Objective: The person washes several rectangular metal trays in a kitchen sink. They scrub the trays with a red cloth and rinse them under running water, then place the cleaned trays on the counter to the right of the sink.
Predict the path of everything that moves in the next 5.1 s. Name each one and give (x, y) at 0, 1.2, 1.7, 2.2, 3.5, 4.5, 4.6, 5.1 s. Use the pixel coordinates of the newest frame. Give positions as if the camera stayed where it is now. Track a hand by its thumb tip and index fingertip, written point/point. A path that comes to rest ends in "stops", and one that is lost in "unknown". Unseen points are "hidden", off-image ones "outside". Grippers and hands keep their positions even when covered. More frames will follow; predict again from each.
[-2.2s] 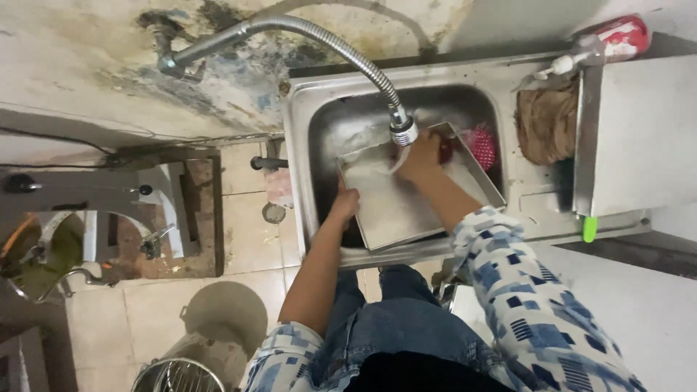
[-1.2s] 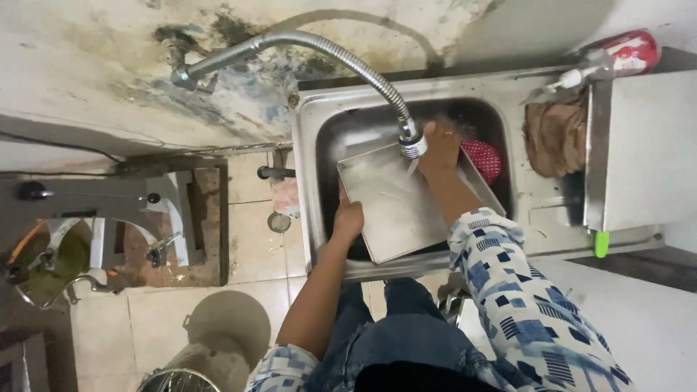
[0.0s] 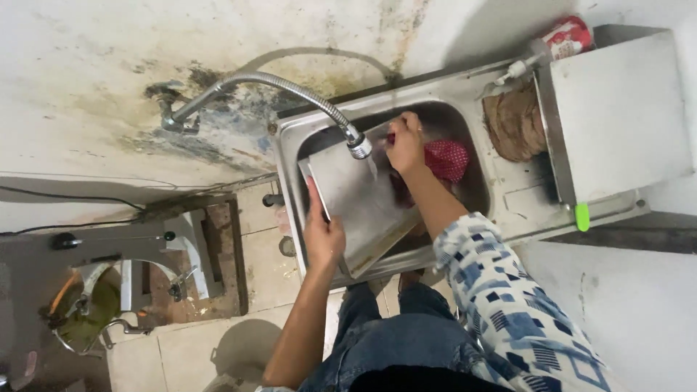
rectangular metal tray: (362, 207) (388, 186) (389, 180) (384, 183) (387, 186) (380, 185) (378, 181) (373, 184)
dark red cloth: (394, 147) (408, 202) (367, 233) (406, 223) (393, 223) (422, 231) (423, 225) (485, 206)
left hand: (332, 220)/(307, 177) (331, 218)/(323, 190) (324, 206)/(315, 184) (327, 198)/(319, 182) (324, 202)/(324, 202) (323, 196)/(315, 185) (320, 199)/(312, 182) (328, 212)/(315, 190)
right hand: (387, 140)/(395, 130) (407, 229)/(416, 190) (350, 249)/(345, 232) (377, 227)/(382, 215) (344, 237)/(344, 236) (424, 224)/(430, 226) (427, 220)/(431, 219) (520, 201)/(491, 193)

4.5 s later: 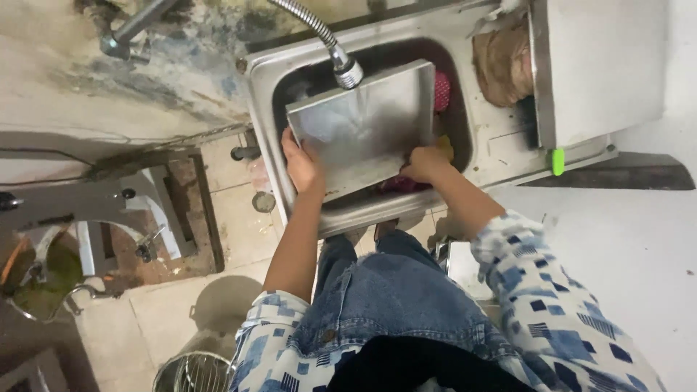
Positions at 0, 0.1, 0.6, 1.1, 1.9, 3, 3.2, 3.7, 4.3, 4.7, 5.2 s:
rectangular metal tray: (363, 131) (361, 127) (353, 133) (355, 131) (377, 156) (384, 150) (375, 162) (360, 151) (393, 115) (368, 136) (347, 154)
dark red cloth: (405, 180) (407, 173) (474, 149) (479, 147) (425, 109) (470, 99) (448, 104) (438, 88) (504, 79) (348, 87) (322, 102)
left hand: (302, 143)/(293, 131) (299, 146)/(289, 127) (305, 163)/(290, 139) (363, 185)/(366, 181) (376, 147)/(363, 154) (294, 145)/(308, 149) (285, 147)/(309, 146) (360, 150)/(333, 137) (363, 97)/(364, 105) (308, 110)/(312, 107) (290, 149)/(304, 149)
right hand: (408, 172)/(412, 175) (411, 168)/(414, 167) (510, 142)/(480, 134) (507, 147)/(495, 129) (419, 109)/(423, 105) (448, 88)/(445, 90) (457, 81)/(449, 89) (420, 61)/(420, 73) (515, 32)/(503, 50) (332, 90)/(351, 60) (320, 94)/(318, 74)

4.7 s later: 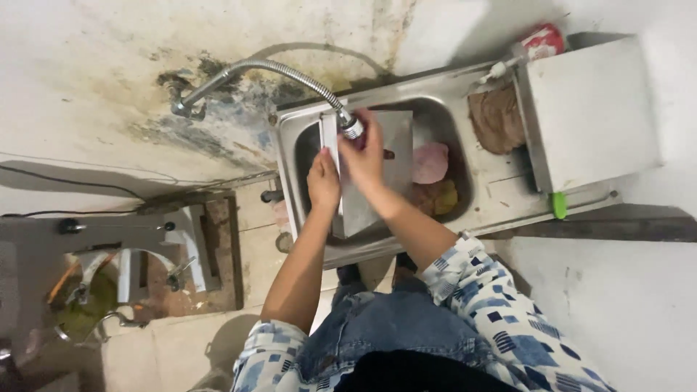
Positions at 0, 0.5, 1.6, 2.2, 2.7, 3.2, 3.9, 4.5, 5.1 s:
rectangular metal tray: (376, 174) (358, 189) (356, 171) (426, 180) (423, 173) (412, 168) (402, 172) (395, 169) (411, 134)
dark red cloth: (357, 133) (336, 144) (344, 200) (414, 171) (478, 145) (468, 160) (439, 178) (441, 179) (475, 190)
left hand: (324, 151)/(329, 150) (308, 184)/(321, 186) (304, 172)/(315, 177) (438, 203)/(437, 209) (435, 236)/(436, 228) (367, 181)/(349, 156) (355, 136)/(353, 144) (348, 136)/(346, 136) (416, 153)/(415, 146)
right hand: (344, 135)/(360, 111) (334, 138)/(333, 122) (342, 203)/(350, 181) (462, 123)/(447, 143) (472, 172)/(476, 160) (462, 183)/(468, 167) (433, 189)/(441, 163) (433, 189)/(441, 162) (467, 188)/(476, 171)

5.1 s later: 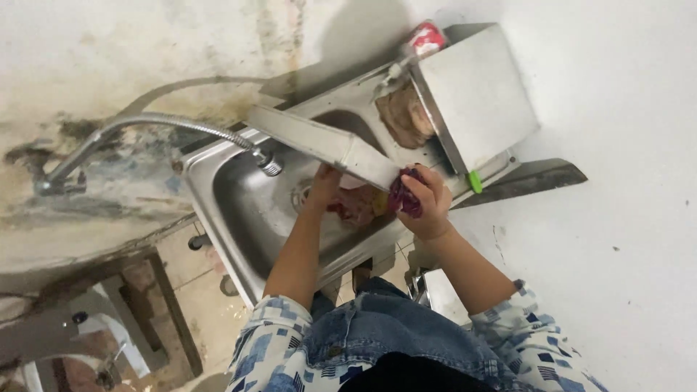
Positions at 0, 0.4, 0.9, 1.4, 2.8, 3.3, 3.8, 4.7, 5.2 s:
rectangular metal tray: (332, 149) (380, 110) (482, 117) (462, 99) (439, 108) stops
dark red cloth: (406, 193) (452, 166) (404, 176) (415, 186) (328, 184) (332, 187) (333, 189) (398, 211) hidden
left hand: (341, 164)/(339, 156) (309, 117)/(310, 113) (499, 94)/(505, 82) (437, 93)/(466, 87) (43, 115)/(59, 114) unknown
right hand: (398, 191)/(403, 175) (428, 167)/(444, 164) (393, 180)/(393, 176) (404, 190)/(401, 183) (320, 218)/(321, 212) (335, 212)/(333, 202) (337, 216)/(337, 208) (457, 350)/(456, 348) (468, 328)/(467, 329)

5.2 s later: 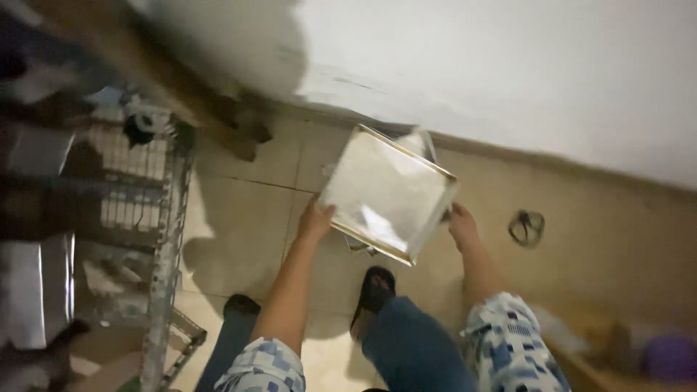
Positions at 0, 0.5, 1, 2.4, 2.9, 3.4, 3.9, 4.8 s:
metal tray with yellow stains: (387, 194) (372, 211) outside outside outside stops
metal tray with yellow stains: (419, 150) (462, 242) (448, 205) outside outside stops
left hand: (333, 205)/(319, 194) (275, 247)/(278, 236) outside outside outside outside outside (301, 221)/(298, 221)
right hand: (448, 212)/(453, 208) (466, 242)/(466, 240) (615, 174)/(606, 150) outside outside (477, 386)/(468, 363) (416, 281)/(418, 278) (406, 219)/(403, 225)

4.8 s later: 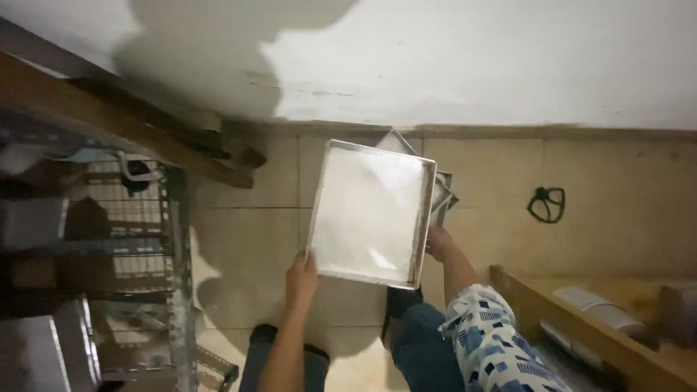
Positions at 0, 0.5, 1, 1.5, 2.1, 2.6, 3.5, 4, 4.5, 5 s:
metal tray with brown edges: (372, 215) (231, 252) hidden hidden hidden outside stops
metal tray with brown edges: (401, 147) (419, 200) (477, 182) hidden outside outside outside outside outside outside
left hand: (307, 253)/(305, 251) (211, 368)/(214, 359) outside outside unknown
right hand: (421, 224)/(419, 230) (447, 253)/(451, 257) (543, 173)/(558, 178) unknown

